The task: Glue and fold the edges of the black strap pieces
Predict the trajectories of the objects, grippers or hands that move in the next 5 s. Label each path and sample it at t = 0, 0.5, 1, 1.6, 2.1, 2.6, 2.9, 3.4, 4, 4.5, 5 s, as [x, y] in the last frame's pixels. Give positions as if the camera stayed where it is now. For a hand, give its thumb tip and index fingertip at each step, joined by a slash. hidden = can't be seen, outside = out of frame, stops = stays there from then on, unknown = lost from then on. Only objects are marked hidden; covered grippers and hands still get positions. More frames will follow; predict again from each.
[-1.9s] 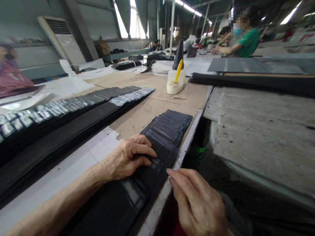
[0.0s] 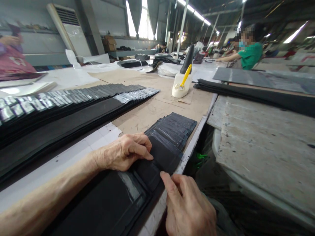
black strap piece: [149, 172] [148, 169] [147, 166] [140, 166] [145, 169] [140, 165] [139, 162] [139, 164] [136, 162] [146, 168] [144, 167]

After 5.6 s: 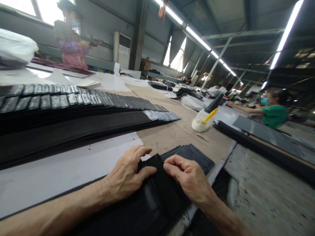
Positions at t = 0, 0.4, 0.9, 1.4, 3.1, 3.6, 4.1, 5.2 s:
black strap piece: [167, 187] [164, 183] [162, 183] [160, 182] hidden hidden [169, 190] hidden
stack of black straps: [118, 216] [118, 216] [118, 216] [118, 216] hidden hidden [127, 211] [131, 221]
left hand: [154, 168]/[155, 155] [151, 160]/[152, 163] [150, 161]/[150, 164] [152, 160]/[150, 165] unknown
right hand: [164, 164]/[164, 170] [159, 156]/[157, 160] [158, 156]/[159, 161] [156, 153]/[158, 161] unknown

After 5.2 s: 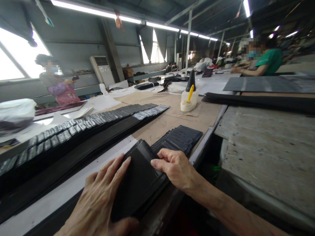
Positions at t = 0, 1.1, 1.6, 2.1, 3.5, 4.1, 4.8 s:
black strap piece: hidden [171, 158] [162, 156] [169, 162] [170, 158] [171, 158] [168, 156]
stack of black straps: [129, 191] [139, 192] [132, 191] [135, 186] stops
left hand: [131, 216]/[129, 162] [154, 162]/[149, 149] [144, 166]/[139, 154] [170, 155]/[176, 147] [170, 156]/[177, 156] [166, 154]/[178, 161] [166, 154]/[175, 153]
right hand: [153, 163]/[164, 169] [186, 160]/[189, 153] [173, 158]/[171, 153] [174, 160]/[176, 153] [182, 173]/[178, 161] [185, 172]/[182, 164] [181, 167]/[175, 161]

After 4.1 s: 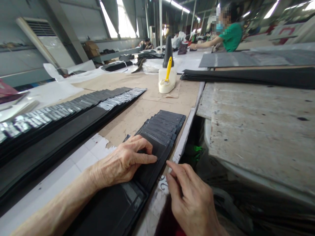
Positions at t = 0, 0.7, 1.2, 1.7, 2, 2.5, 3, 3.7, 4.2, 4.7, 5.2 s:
black strap piece: [149, 172] [146, 170] [143, 169] [140, 168] [138, 166] [137, 165] [134, 160] [139, 164] [141, 161] [145, 165] [145, 173]
left hand: [144, 156]/[160, 162] [145, 156]/[156, 151] [141, 151]/[153, 156] [138, 152]/[150, 153] [136, 148]/[143, 148] [136, 148]/[141, 151] [130, 144]/[136, 145] [128, 145]/[134, 150] [128, 145]/[135, 151] [135, 150]/[138, 157] [134, 157]/[146, 158]
right hand: [171, 175]/[166, 163] [166, 170]/[157, 161] [161, 173]/[152, 166] [154, 163]/[147, 161] [153, 162]/[147, 162] [151, 159]/[144, 153] [146, 156]/[139, 156] [166, 168]/[152, 159] [155, 151]/[150, 155] [161, 154]/[163, 164] [159, 162]/[151, 158]

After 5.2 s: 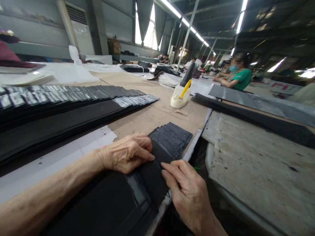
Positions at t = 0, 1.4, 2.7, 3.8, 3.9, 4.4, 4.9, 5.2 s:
black strap piece: [153, 178] [151, 173] [150, 172] [150, 174] [150, 174] [150, 174] [152, 177] [152, 173]
left hand: [145, 159]/[155, 164] [139, 159]/[145, 160] [139, 158]/[144, 161] [138, 158]/[143, 162] [139, 159]/[142, 163] [138, 158]/[142, 163] [137, 160]/[143, 162] [144, 146]/[146, 145]
right hand: [167, 170]/[160, 165] [163, 162]/[156, 165] [151, 154]/[147, 156] [158, 159]/[144, 156] [159, 161]/[144, 161] [152, 156]/[142, 157] [158, 157]/[156, 160] [154, 153]/[157, 163]

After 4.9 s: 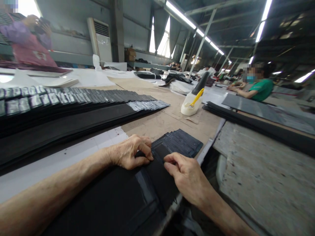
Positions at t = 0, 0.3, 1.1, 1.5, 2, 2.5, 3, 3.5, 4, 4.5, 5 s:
black strap piece: [161, 180] [162, 175] [158, 170] [161, 174] [161, 175] [158, 167] [173, 157] hidden hidden hidden hidden
stack of black straps: [111, 205] [111, 205] [111, 205] [111, 205] [111, 205] [103, 206] [131, 188] [130, 184] [127, 175] [129, 188] [139, 186]
black strap piece: hidden hidden [172, 159] [172, 159] [172, 159] [172, 159] [172, 159] [172, 159] [172, 159] [172, 159] [166, 175]
left hand: [149, 161]/[153, 164] [156, 149]/[157, 148] [156, 140]/[150, 147] [156, 143]/[150, 151] [157, 145]/[148, 151] [136, 163]/[133, 156] [138, 163]/[134, 150] [129, 168]/[123, 153] unknown
right hand: [168, 162]/[165, 164] [165, 157]/[166, 167] [166, 163]/[174, 177] [174, 171]/[183, 188] [183, 175]/[194, 198] [148, 199]/[154, 197] [172, 174]/[174, 175] [166, 172]/[161, 172] [148, 181]/[149, 176] [148, 185]/[149, 173] [191, 196]/[184, 183]

